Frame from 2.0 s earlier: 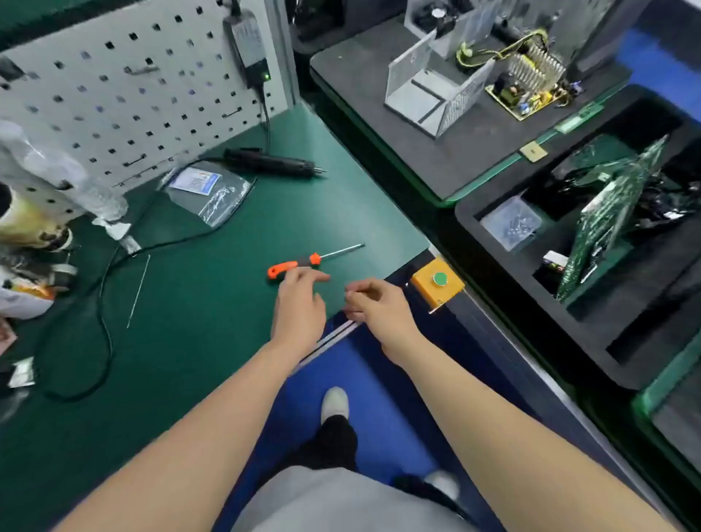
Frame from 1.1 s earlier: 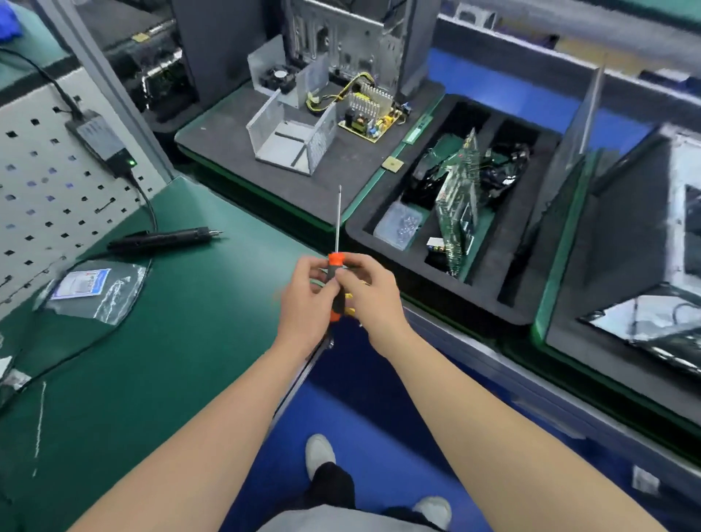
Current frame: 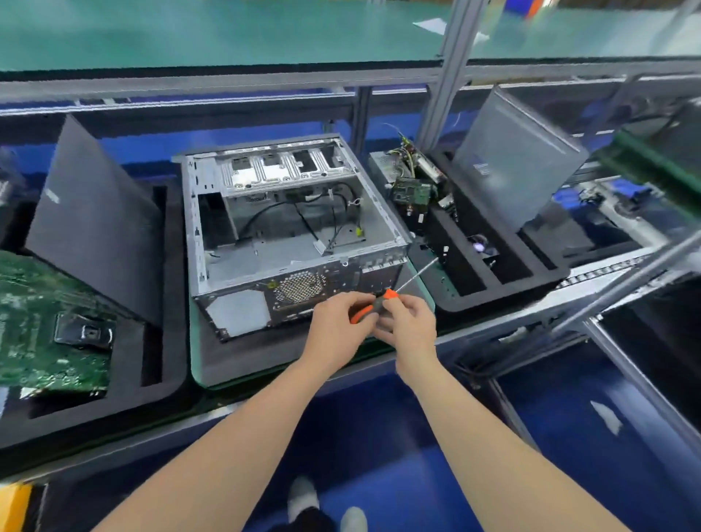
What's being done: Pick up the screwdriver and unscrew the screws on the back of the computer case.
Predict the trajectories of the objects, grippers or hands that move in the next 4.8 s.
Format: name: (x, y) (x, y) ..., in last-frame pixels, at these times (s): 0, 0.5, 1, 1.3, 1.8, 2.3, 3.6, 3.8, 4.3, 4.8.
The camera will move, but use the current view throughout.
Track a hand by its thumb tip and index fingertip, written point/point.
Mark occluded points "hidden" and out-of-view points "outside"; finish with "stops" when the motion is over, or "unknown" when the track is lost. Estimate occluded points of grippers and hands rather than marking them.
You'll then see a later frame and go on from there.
orange and black screwdriver: (389, 296) (374, 309) (376, 309) (378, 312) (378, 312) (378, 312) hidden hidden hidden hidden
open metal computer case: (290, 236) (290, 236) (290, 236) (290, 236) (282, 228) (283, 213) (287, 115) (293, 111) (289, 130) (265, 111)
left hand: (374, 317)/(377, 299) (358, 317)/(361, 303) (363, 319)/(363, 303) (359, 295)/(367, 287) (320, 266)/(303, 267) (305, 202)/(290, 211) (253, 47)/(213, 32) (269, 50)/(217, 48) outside (307, 6)/outside
right hand: (387, 300)/(389, 299) (373, 310)/(373, 316) (381, 305)/(387, 308) (416, 263)/(419, 265) (340, 267)/(334, 256) (320, 203)/(325, 198) (281, 6)/(307, 26) outside/(313, 21) (281, 20)/(298, 29) (254, 33)/(266, 62)

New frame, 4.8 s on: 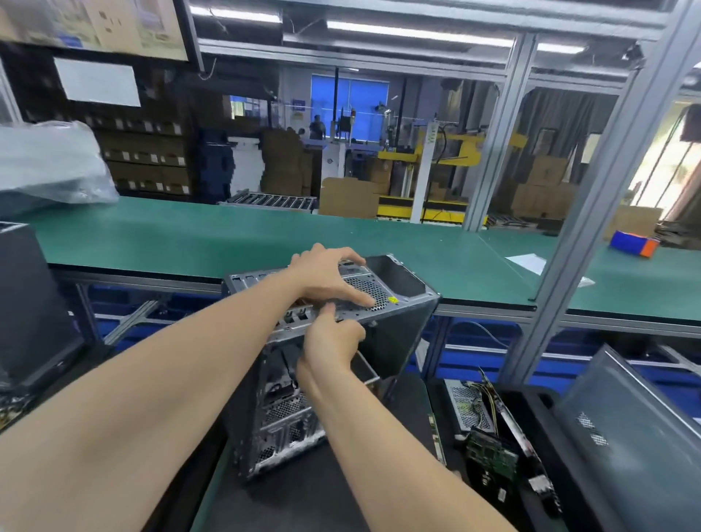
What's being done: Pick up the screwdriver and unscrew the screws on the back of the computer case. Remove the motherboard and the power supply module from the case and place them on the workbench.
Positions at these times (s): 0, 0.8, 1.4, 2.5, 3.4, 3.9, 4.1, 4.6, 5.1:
open metal computer case: (329, 356) (348, 380) (343, 366) (345, 333) (330, 324) stops
green motherboard with blue slots: (520, 439) (520, 439) (520, 439) (520, 439) (520, 439) (520, 439) (520, 439) (520, 439) (504, 410)
left hand: (381, 301)/(364, 267) (383, 314)/(363, 286) (285, 439)/(237, 427) (292, 367)/(260, 352) outside outside outside (442, 460)/(448, 456) (512, 419)/(502, 414)
right hand: (331, 308)/(337, 325) (337, 343)/(338, 346) (408, 401)/(436, 395) (390, 384)/(418, 382) outside outside outside (452, 470)/(453, 466) (514, 440)/(529, 422)

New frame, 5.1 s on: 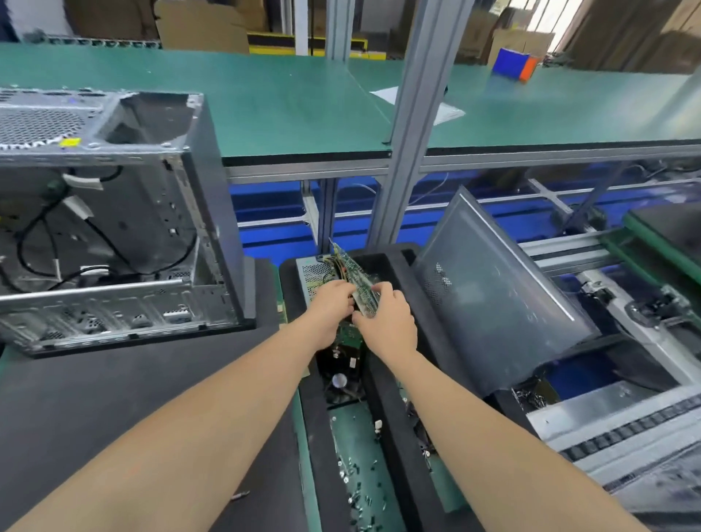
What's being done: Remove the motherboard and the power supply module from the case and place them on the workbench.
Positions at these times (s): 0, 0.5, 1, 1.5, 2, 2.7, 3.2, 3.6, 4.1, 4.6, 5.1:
green motherboard with blue slots: (355, 280) (356, 273) (386, 274) (408, 286) (415, 297) (287, 318) stops
hard drive with green circuit board: (348, 339) (348, 339) (348, 339) (348, 339) (348, 339) (305, 345) (233, 354) (181, 364) (170, 375) (160, 392) (154, 492)
left hand: (356, 290)/(351, 285) (358, 283)/(366, 279) (392, 256)/(399, 260) (424, 259)/(428, 258) (399, 271)/(409, 268) (297, 340)/(305, 327) (212, 350)/(227, 340) (154, 366)/(180, 342) (136, 373)/(162, 347) (141, 372)/(155, 362) (158, 432)/(188, 440)
right hand: (355, 313)/(374, 289) (368, 306)/(371, 294) (399, 281)/(398, 277) (434, 283)/(433, 283) (446, 295)/(456, 295) (322, 352)/(322, 342) (229, 361)/(241, 355) (185, 369)/(189, 353) (185, 376)/(189, 363) (177, 392)/(184, 377) (166, 506)/(183, 477)

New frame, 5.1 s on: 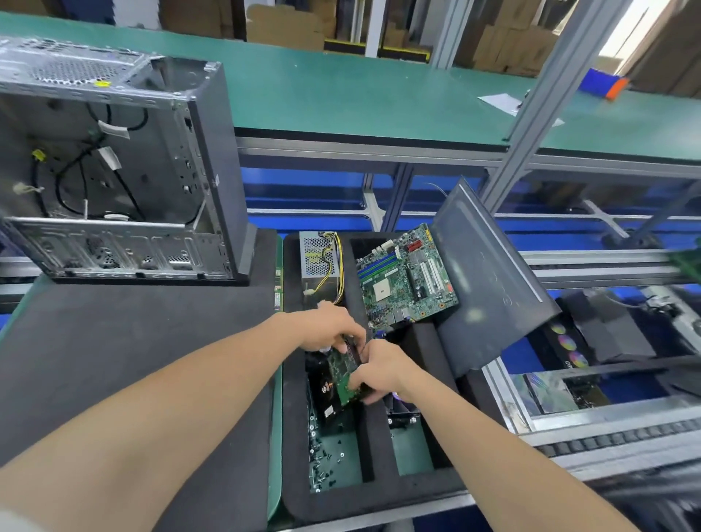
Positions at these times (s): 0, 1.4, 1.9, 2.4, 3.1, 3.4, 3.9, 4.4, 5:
orange and black screwdriver: (185, 423) (185, 423) (185, 423) (185, 423) (185, 423) (185, 423) (185, 423) (130, 426) outside
gray power supply with wires: (320, 261) (320, 261) (317, 252) (321, 249) (327, 255) (287, 287) (154, 332) (169, 333) (165, 346)
left hand: (333, 339)/(354, 349) (273, 278)/(279, 259) (286, 275)/(298, 257) (289, 272)/(304, 250) (302, 256)/(305, 262) (254, 281)/(252, 291) (115, 326)/(110, 328) (99, 456)/(117, 410) (24, 373)/(20, 379)
right hand: (352, 387)/(362, 370) (316, 268)/(350, 253) (290, 267)/(335, 256) (302, 249)/(341, 242) (329, 237)/(369, 245) (294, 265)/(334, 273) (163, 317)/(196, 319) (184, 327)/(210, 343) (183, 352)/(208, 353)

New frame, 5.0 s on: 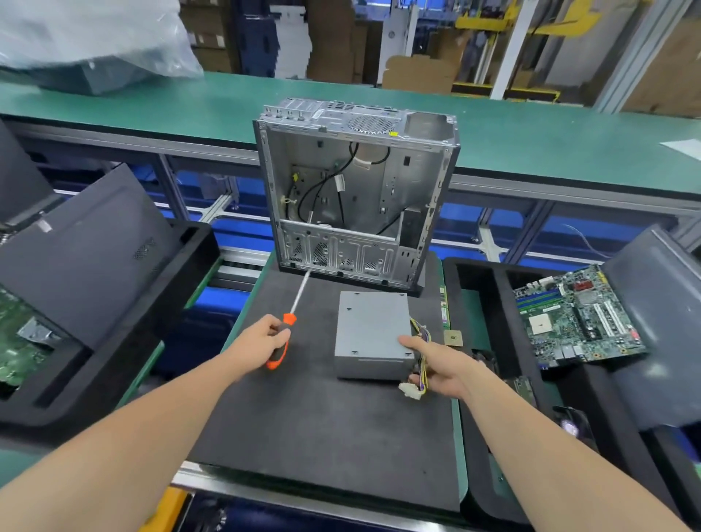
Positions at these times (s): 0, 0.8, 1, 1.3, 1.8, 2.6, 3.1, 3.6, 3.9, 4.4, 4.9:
orange and black screwdriver: (288, 320) (313, 319) stops
gray power supply with wires: (373, 333) (363, 347) (363, 347) (363, 347) (366, 349) (367, 362) (374, 356) (397, 342) (394, 337) (372, 340) (371, 346)
left hand: (288, 332)/(284, 335) (343, 313)/(336, 301) (340, 305)/(338, 306) (342, 300)/(338, 310) (421, 342)/(366, 293) (416, 340)/(374, 319) (418, 321)/(390, 344) (385, 300)/(378, 318) (381, 333)/(373, 300) (355, 310)/(354, 323) (351, 316)/(344, 340)
right hand: (395, 341)/(400, 347) (421, 366)/(426, 369) (415, 323)/(420, 319) (388, 314)/(389, 314) (414, 350)/(413, 341) (427, 381)/(424, 367) (401, 387)/(419, 345) (411, 371)/(416, 317) (409, 343)/(427, 313) (390, 320)/(388, 332) (393, 323)/(390, 344)

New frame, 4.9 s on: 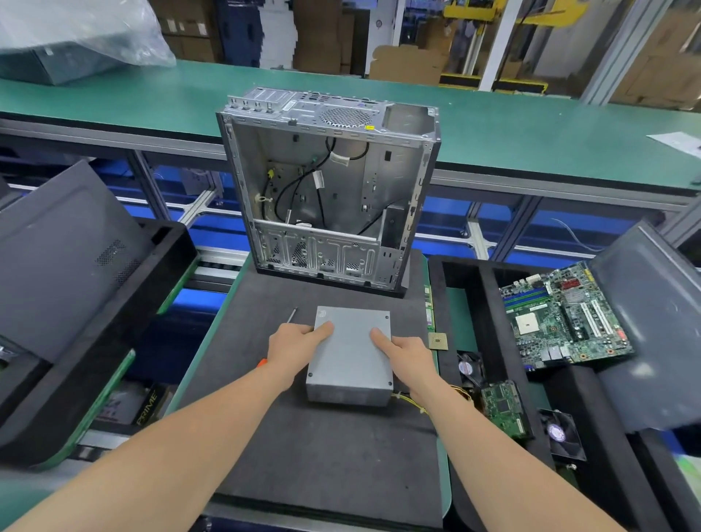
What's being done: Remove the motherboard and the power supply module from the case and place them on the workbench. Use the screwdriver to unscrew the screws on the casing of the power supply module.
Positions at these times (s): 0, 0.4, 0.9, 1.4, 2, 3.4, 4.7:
orange and black screwdriver: (264, 362) (264, 362) (237, 336) (207, 289) (283, 303) (409, 267) (409, 263)
left hand: (329, 322)/(322, 348) (303, 342)/(311, 332) (278, 347)/(262, 350) (286, 293)/(289, 297) (323, 317)/(330, 317) (375, 319)/(381, 310) (385, 316)/(378, 316)
right hand: (373, 329)/(371, 350) (381, 335)/(386, 314) (307, 327)/(302, 314) (283, 307)/(285, 294) (338, 247)/(341, 235) (416, 247)/(421, 243) (393, 245)/(406, 253)

